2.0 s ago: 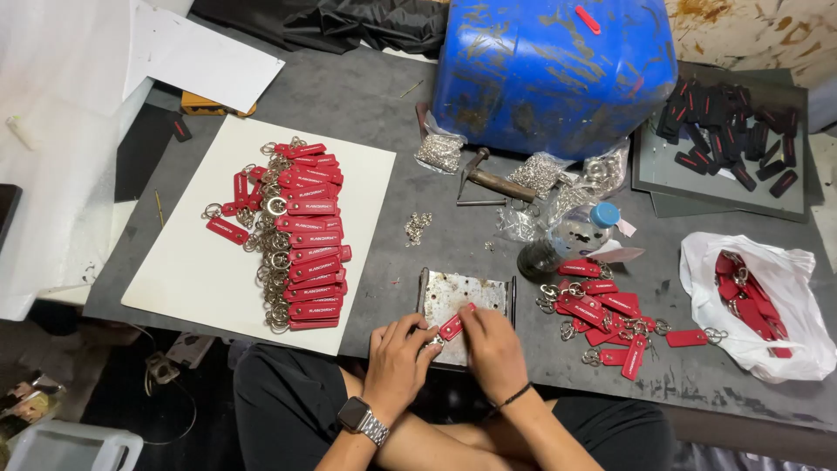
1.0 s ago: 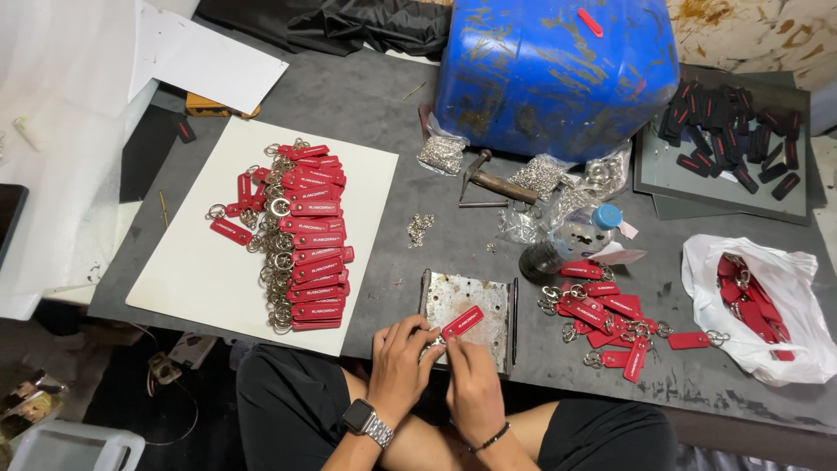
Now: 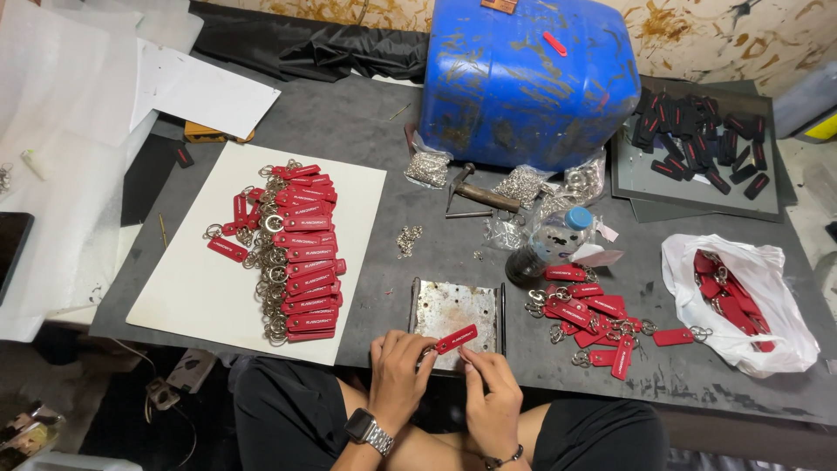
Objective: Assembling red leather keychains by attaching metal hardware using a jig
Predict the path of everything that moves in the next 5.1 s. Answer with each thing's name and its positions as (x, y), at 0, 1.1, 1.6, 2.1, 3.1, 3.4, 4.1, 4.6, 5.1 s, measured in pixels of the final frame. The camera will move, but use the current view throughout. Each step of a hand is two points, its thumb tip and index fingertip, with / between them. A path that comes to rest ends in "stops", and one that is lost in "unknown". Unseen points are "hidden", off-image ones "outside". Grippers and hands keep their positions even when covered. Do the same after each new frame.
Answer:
red leather keychain: (454, 340) (451, 347) (462, 339) (461, 338) (462, 346) (455, 339) (458, 354) (457, 354) (452, 367)
small reddish wiping pad: (464, 355) hidden hidden hidden (486, 340) (471, 346) (469, 353) (461, 363) (490, 333)
left hand: (437, 352)/(437, 343) (436, 357)/(432, 359) (438, 354)/(428, 364) (435, 355)/(427, 364) (442, 361)/(442, 359) (436, 359)/(434, 357) (447, 378)/(441, 386) (446, 381)/(439, 390) (438, 391)/(432, 400)
right hand: (472, 365)/(462, 350) (473, 345)/(468, 329) (444, 358)/(441, 338) (443, 358)/(439, 339) (492, 336)/(480, 327) (476, 347)/(467, 338) (471, 349)/(461, 344) (456, 364)/(458, 368) (493, 333)/(481, 325)

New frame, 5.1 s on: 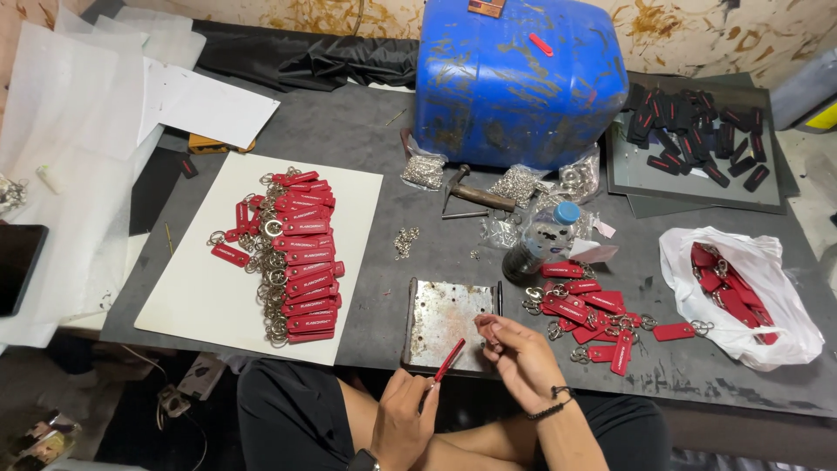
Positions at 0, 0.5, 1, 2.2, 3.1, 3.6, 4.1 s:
red leather keychain: (449, 361) (448, 362) (423, 352) (409, 380) (304, 318) (306, 324) (306, 324)
small reddish wiping pad: (488, 328) (468, 347) (468, 354) (448, 373) (363, 362) (331, 328) (373, 368)
left hand: (436, 386)/(430, 395) (433, 385)/(432, 385) (407, 377)/(408, 385) (373, 386)/(381, 382) (280, 322)/(282, 317) (276, 310)/(271, 305) (346, 366)/(342, 344)
right hand: (490, 328)/(479, 321) (475, 345)/(461, 336) (474, 358)/(461, 346) (456, 374)/(449, 364) (369, 360)/(362, 353) (339, 327)/(329, 321) (377, 366)/(368, 359)

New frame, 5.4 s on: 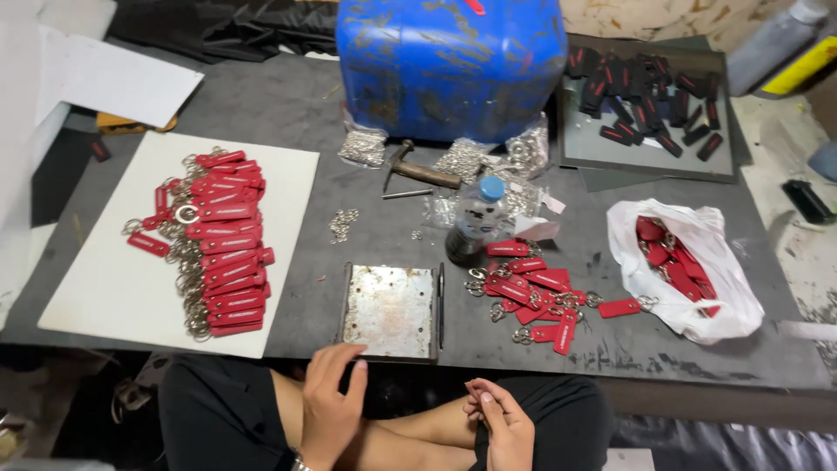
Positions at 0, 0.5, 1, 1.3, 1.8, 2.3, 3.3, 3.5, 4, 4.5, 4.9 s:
large pile of red keychains: (216, 243) (216, 243) (215, 243) (202, 241) (170, 227) (158, 220) (179, 219) (179, 220) (147, 221) (177, 224) (172, 224)
small reddish wiping pad: (477, 390) (309, 303) (271, 264) hidden hidden hidden hidden hidden (273, 224) (312, 313) (274, 280)
left hand: (359, 361)/(364, 349) (155, 329)/(123, 292) (148, 326)/(129, 297) (128, 328)/(113, 299) (163, 309)/(100, 278) (167, 310)/(98, 270) (208, 290)/(100, 248) (218, 307)/(106, 253) (101, 290)/(65, 262) (89, 193)/(92, 179) (76, 202)/(130, 193)
right hand: (485, 391)/(475, 381) (324, 302)/(312, 301) (282, 269)/(273, 261) (265, 268)/(259, 258) (221, 255)/(214, 244) (273, 195)/(265, 188) (187, 141)/(181, 150) (206, 135)/(199, 140) (282, 222)/(271, 227) (322, 311)/(312, 313) (287, 279)/(276, 277)

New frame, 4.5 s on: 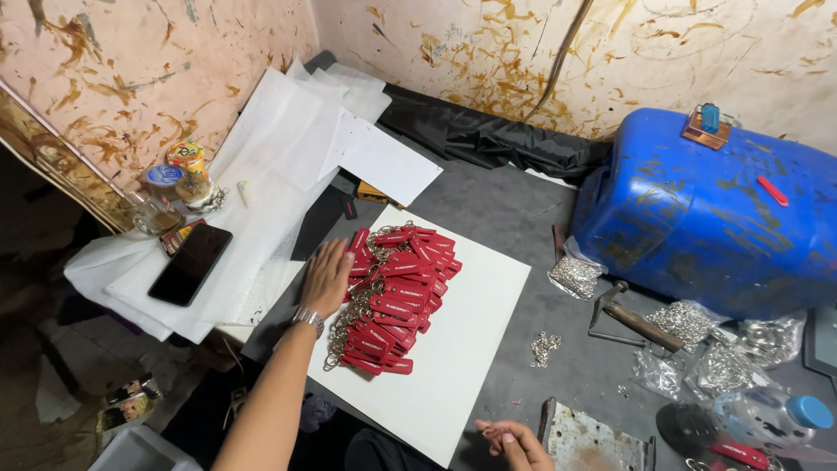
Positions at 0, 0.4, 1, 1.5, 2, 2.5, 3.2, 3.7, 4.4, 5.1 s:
plastic bottle with blue cap: (745, 421) (745, 421) (745, 421) (745, 421) (745, 421) (740, 422) outside outside outside (733, 413)
small reddish wiping pad: (490, 430) (466, 382) (489, 454) outside outside outside outside outside outside outside
left hand: (349, 253)/(345, 237) (345, 261)/(369, 257) (371, 372)/(383, 362) outside outside outside/(723, 376) outside outside outside (761, 463)/(691, 372)
right hand: (504, 434)/(489, 430) (479, 386)/(468, 380) (494, 466)/(485, 448) outside outside outside outside outside outside outside

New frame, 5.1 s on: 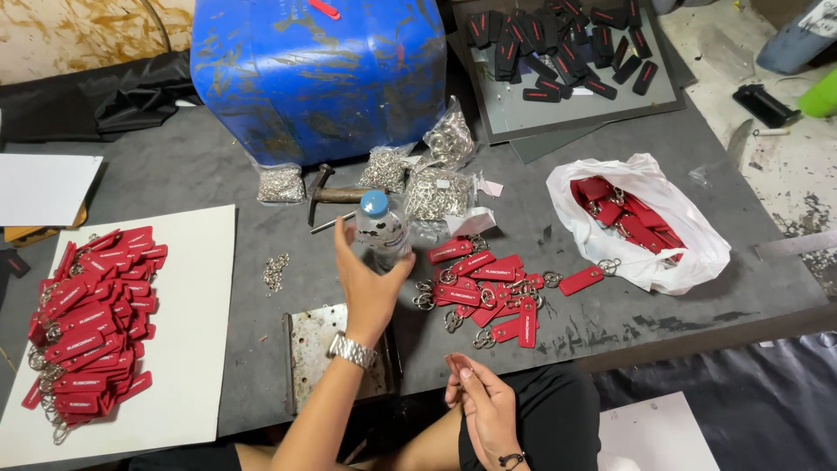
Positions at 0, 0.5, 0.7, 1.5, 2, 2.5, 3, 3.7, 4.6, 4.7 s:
red leather keychain: (460, 310) (462, 308) (459, 316) (337, 361) (354, 345) stops
small reddish wiping pad: (458, 364) (462, 362) (463, 362) (459, 362) (458, 362) (416, 371) (331, 358) hidden hidden hidden
left hand: (412, 258)/(339, 220) (446, 302)/(457, 289) (440, 312)/(441, 314) (293, 375)/(328, 346) (334, 376)/(315, 365) (322, 383)/(315, 363) (316, 381)/(311, 376) (308, 383)/(301, 384) stops
right hand: (464, 370)/(452, 356) (468, 369)/(457, 356) (468, 371)/(458, 356) (462, 371)/(458, 353) (462, 370)/(457, 353) (419, 379)/(416, 361) (340, 369)/(329, 356) (331, 378)/(317, 364) (345, 379)/(336, 362) (330, 390)/(325, 371)

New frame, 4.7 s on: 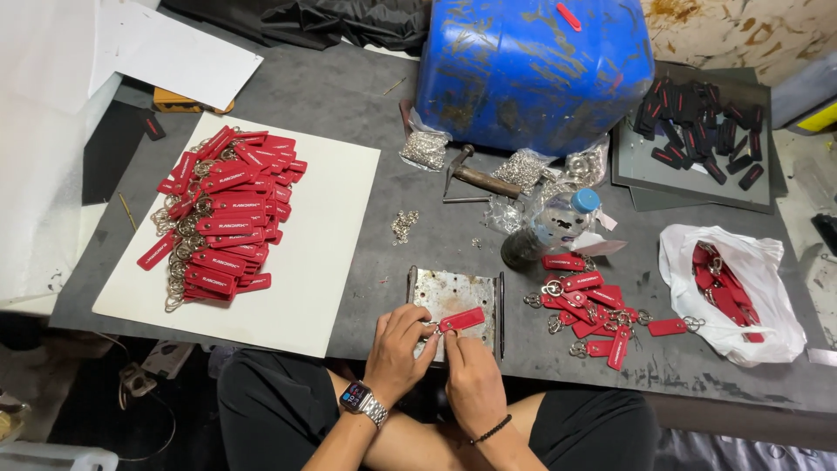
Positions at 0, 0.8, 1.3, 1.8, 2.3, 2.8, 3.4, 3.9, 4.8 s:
right hand: (451, 349)/(448, 330) (474, 329)/(469, 314) (447, 337)/(439, 322) (466, 327)/(460, 312) (481, 337)/(478, 312) (474, 352)/(474, 320) (450, 344)/(441, 325) (450, 335)/(441, 320) (484, 344)/(484, 321)

